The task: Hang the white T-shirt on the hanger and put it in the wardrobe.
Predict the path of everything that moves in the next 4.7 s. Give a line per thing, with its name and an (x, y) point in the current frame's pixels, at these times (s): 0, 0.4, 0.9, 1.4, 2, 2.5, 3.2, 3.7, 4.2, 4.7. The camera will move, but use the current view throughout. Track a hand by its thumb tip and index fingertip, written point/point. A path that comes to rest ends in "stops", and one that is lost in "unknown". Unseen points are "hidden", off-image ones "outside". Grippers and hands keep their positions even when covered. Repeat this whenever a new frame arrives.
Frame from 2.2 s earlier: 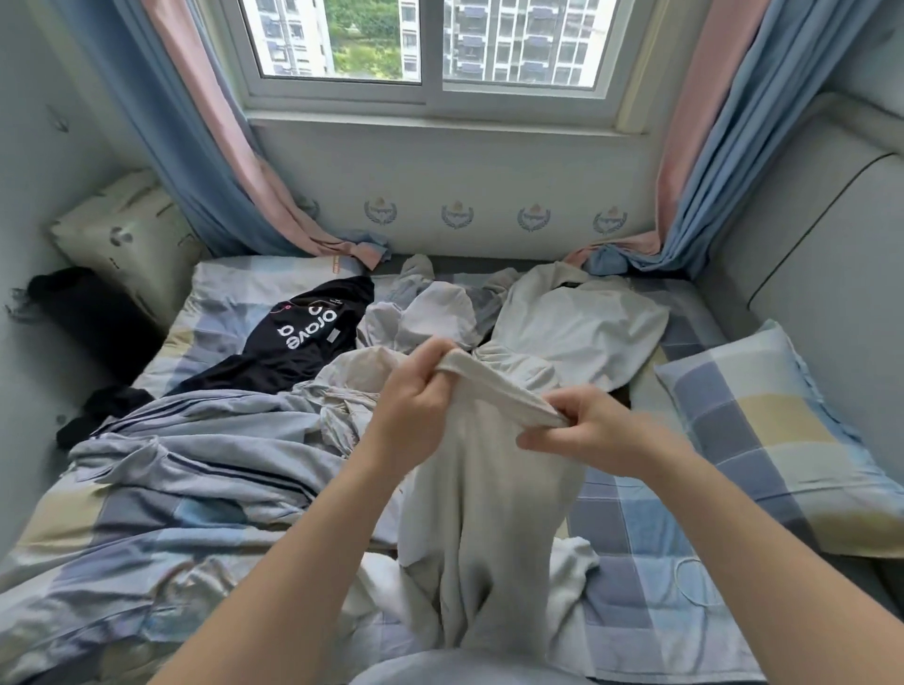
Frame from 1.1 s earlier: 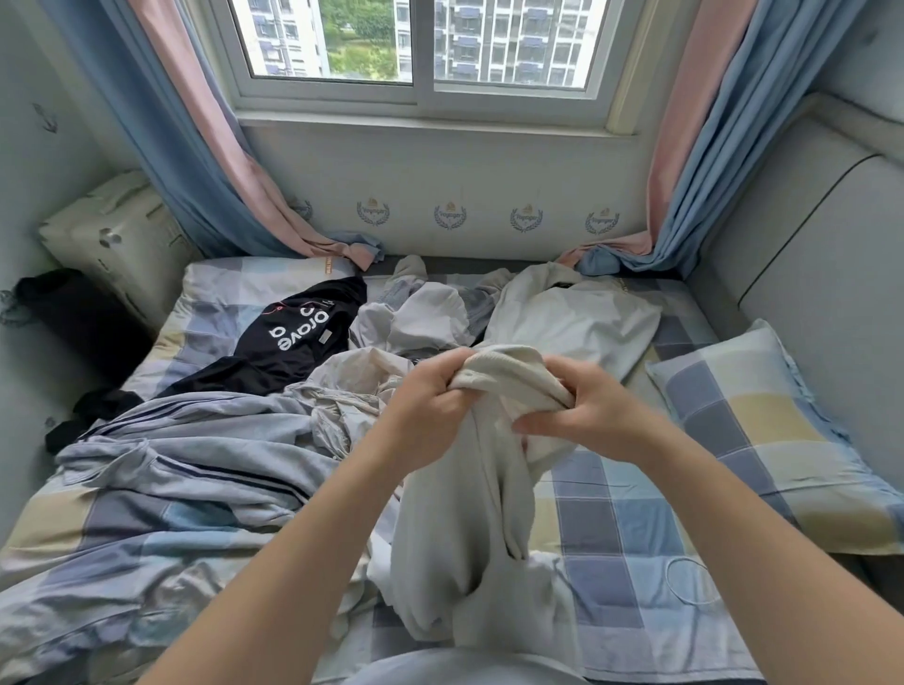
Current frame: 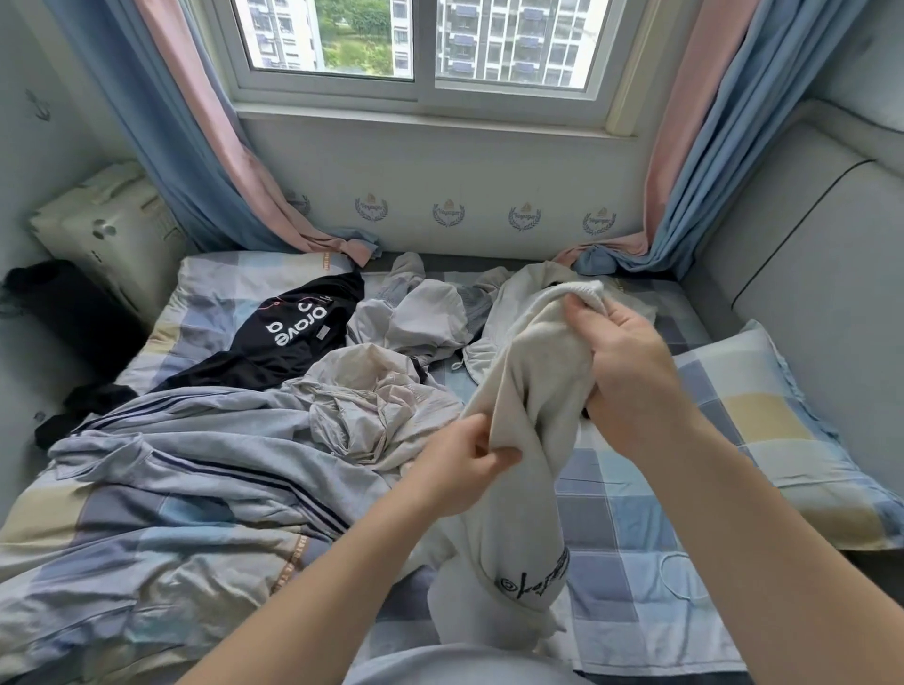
white long-sleeved T-shirt with red label: (523, 473) (478, 450) (428, 466) (523, 475) (519, 420) (442, 511) (497, 505) (514, 507) (467, 485) (506, 465)
left hand: (524, 452)/(508, 447) (462, 326)/(457, 362) (472, 281)/(493, 295) (517, 455)/(500, 437) (455, 370)/(449, 402) (505, 376)/(478, 408) (495, 449)/(485, 415) (498, 377)/(473, 416) (456, 339)/(470, 359) (492, 463)/(487, 441)
right hand: (566, 298)/(543, 303) (573, 304)/(578, 294) (437, 439)/(456, 402) (534, 395)/(537, 392) (607, 351)/(604, 350) (477, 477)/(462, 441) (519, 350)/(523, 386) (557, 340)/(563, 352) (464, 474)/(481, 438) (551, 364)/(535, 369)

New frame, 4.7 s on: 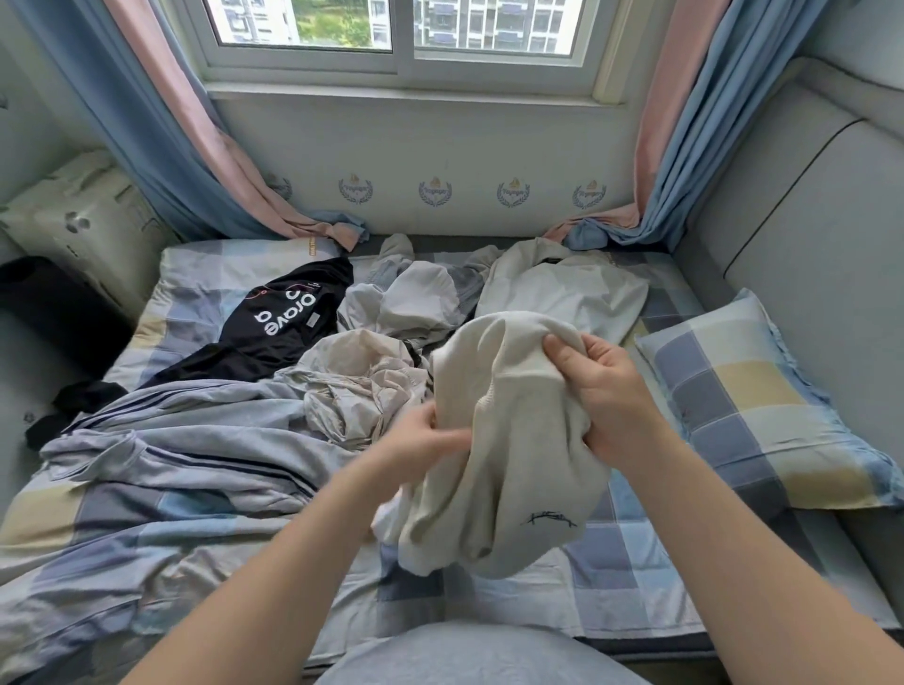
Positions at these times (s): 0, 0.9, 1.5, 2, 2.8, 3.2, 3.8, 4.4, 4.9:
white long-sleeved T-shirt with red label: (501, 445) (443, 504) (433, 492) (523, 505) (481, 510) (562, 554) outside hidden hidden
left hand: (488, 443)/(482, 421) (490, 366)/(472, 400) (423, 411)/(420, 395) (408, 436)/(431, 444) (406, 404)/(408, 411) (530, 441)/(515, 458) outside unknown
right hand: (543, 340)/(527, 346) (461, 444)/(464, 409) (530, 393)/(519, 398) (549, 363)/(548, 389) (625, 464)/(603, 460) (733, 577)/(730, 596) unknown

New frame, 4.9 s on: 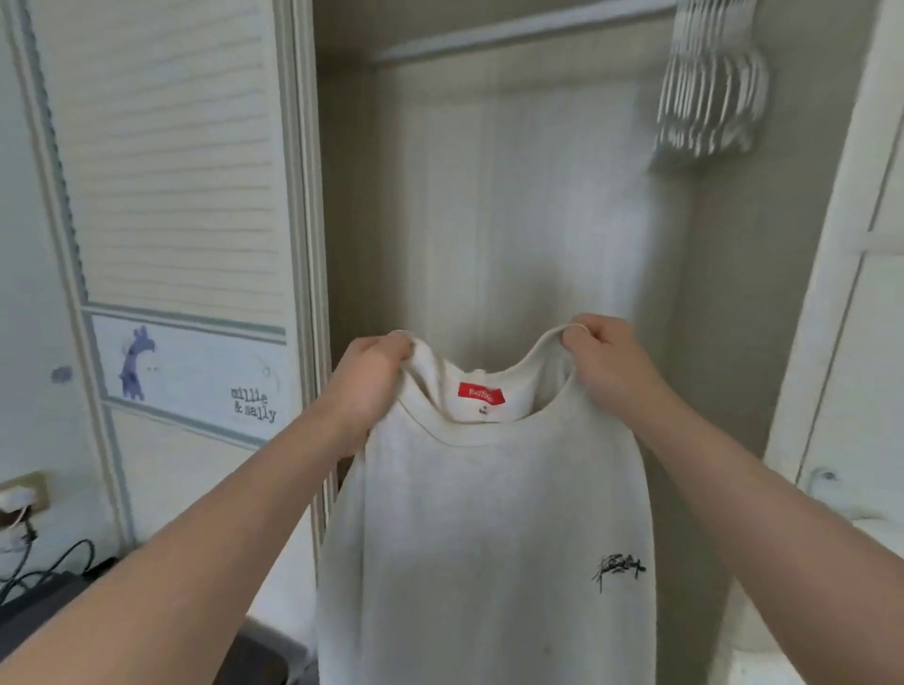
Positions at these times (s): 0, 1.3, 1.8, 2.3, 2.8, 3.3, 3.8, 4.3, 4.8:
white long-sleeved T-shirt with red label: (494, 530) (487, 201) (502, 200) (450, 178) (266, 128) hidden hidden hidden hidden
white wire hanger: hidden hidden (667, 78) (616, 29) (550, 46) outside hidden hidden hidden
left hand: (408, 345)/(414, 368) (521, 52)/(513, 75) (507, 47)/(498, 74) outside outside unknown
right hand: (570, 334)/(586, 347) (671, 58)/(672, 31) (700, 22)/(698, 14) (648, 13)/(641, 13) outside outside unknown

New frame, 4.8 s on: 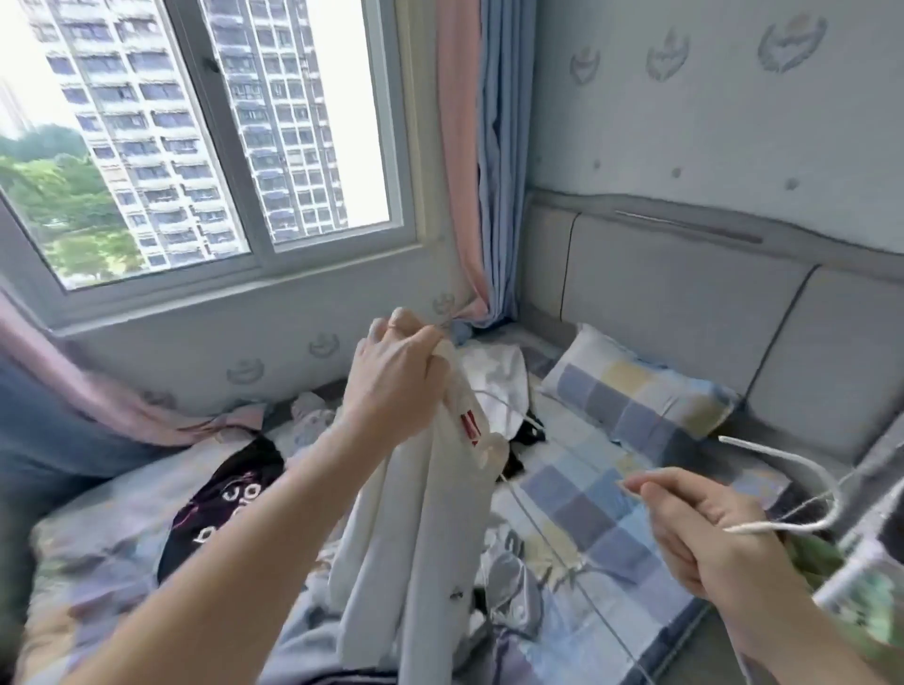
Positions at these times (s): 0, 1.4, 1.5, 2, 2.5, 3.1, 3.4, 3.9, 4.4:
white long-sleeved T-shirt with red label: (417, 523) (457, 653) (454, 648) (439, 637) (447, 631) (445, 656) (436, 663) (430, 668) (491, 672)
white wire hanger: (621, 523) (554, 632) (558, 630) (528, 560) (502, 513) (486, 521) (460, 525) (447, 549) (507, 538)
left hand: (426, 349)/(434, 360) (472, 565)/(473, 546) (470, 550)/(459, 549) (482, 529)/(484, 524) (466, 508)/(462, 517) (457, 523)/(444, 538) (425, 538)/(428, 543) (412, 555)/(396, 572) (465, 539)/(469, 532)
right hand: (675, 521)/(620, 495) (525, 557)/(527, 576) (525, 556)/(531, 572) (572, 546)/(561, 556) (527, 572)/(524, 538) (507, 641)/(525, 623) (559, 652)/(561, 657) (586, 564)/(570, 565) (518, 545)/(521, 545)

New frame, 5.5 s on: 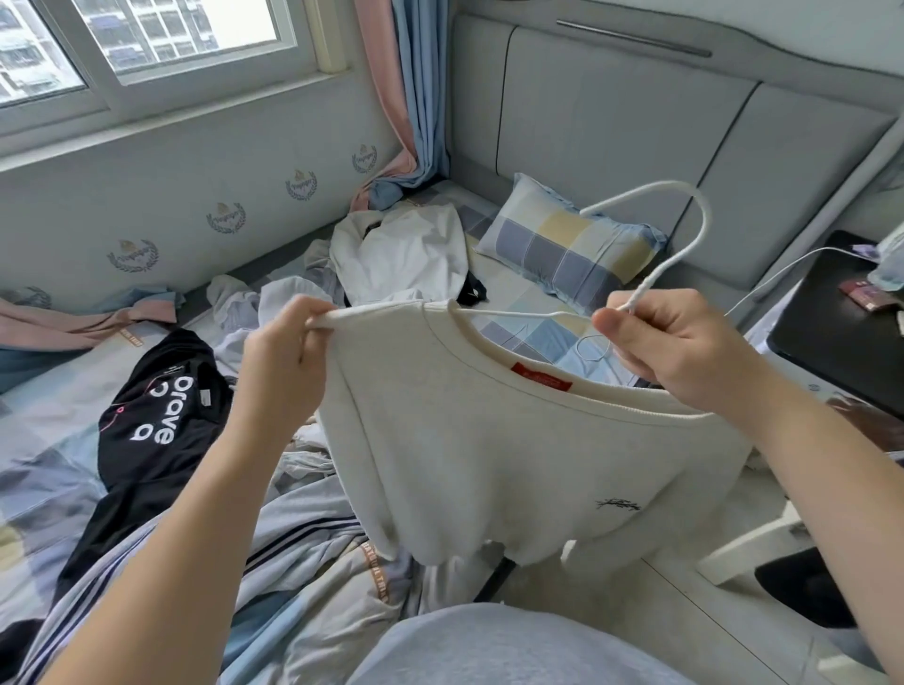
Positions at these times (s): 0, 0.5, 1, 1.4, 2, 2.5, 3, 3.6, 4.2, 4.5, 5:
white long-sleeved T-shirt with red label: (487, 452) (488, 437) (548, 459) (527, 441) (508, 439) (617, 499) outside hidden hidden hidden hidden
white wire hanger: (600, 332) (631, 334) (631, 345) (570, 291) (510, 283) (681, 338) outside hidden hidden hidden hidden
left hand: (313, 327)/(331, 319) (359, 283)/(380, 273) (456, 318)/(461, 320) (396, 286)/(404, 288) (353, 315)/(365, 317) (503, 315)/(522, 322) (887, 466)/outside outside unknown
right hand: (597, 311)/(643, 352) (633, 313)/(666, 364) (635, 333)/(641, 369) (673, 445)/(656, 423) (695, 390)/(722, 375) (842, 475)/(843, 472) outside unknown

